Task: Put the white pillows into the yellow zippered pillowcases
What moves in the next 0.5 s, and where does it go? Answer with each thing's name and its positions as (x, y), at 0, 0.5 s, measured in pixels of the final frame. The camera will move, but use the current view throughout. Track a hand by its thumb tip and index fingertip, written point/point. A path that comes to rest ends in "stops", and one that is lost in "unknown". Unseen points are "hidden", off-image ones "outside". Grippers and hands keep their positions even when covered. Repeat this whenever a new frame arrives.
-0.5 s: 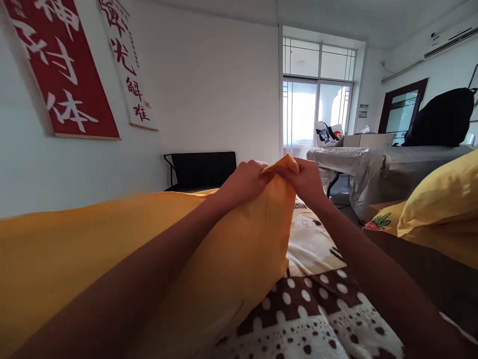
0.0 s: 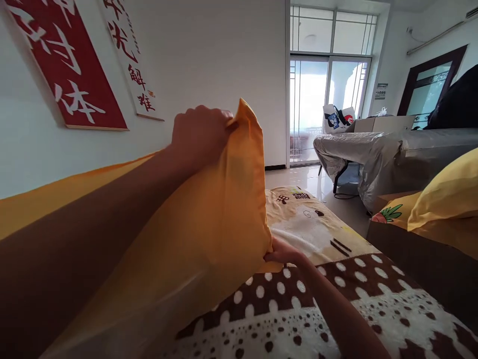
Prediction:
yellow zippered pillowcase: (194, 239) (195, 227)
right hand: (265, 262)/(260, 254) (281, 265)/(271, 257)

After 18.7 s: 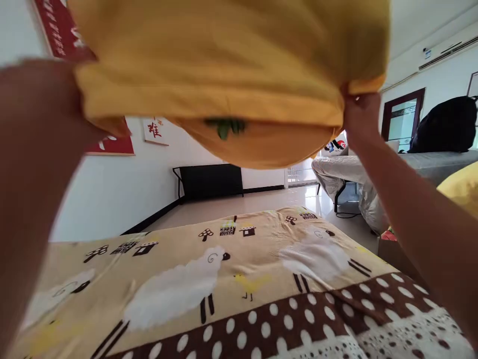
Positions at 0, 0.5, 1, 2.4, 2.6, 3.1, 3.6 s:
yellow zippered pillowcase: (235, 75) (256, 272) (252, 253) (251, 271) (249, 267) (247, 251) (245, 249)
right hand: (345, 81)/(334, 87) (318, 274)/(325, 285) (301, 256)/(302, 261) unknown

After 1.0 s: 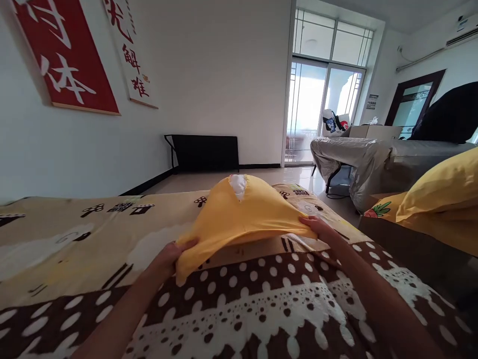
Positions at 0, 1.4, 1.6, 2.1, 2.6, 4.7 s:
yellow zippered pillowcase: (243, 217) (241, 233) (239, 229) (238, 215) (236, 214) (255, 227)
white pillow: (238, 185) (235, 192) (233, 192) (232, 186) (232, 189) (249, 160)
left hand: (215, 241)/(211, 245) (196, 269)/(192, 271) (202, 248)/(199, 250) (236, 217)/(233, 224) (240, 229)/(241, 236) unknown

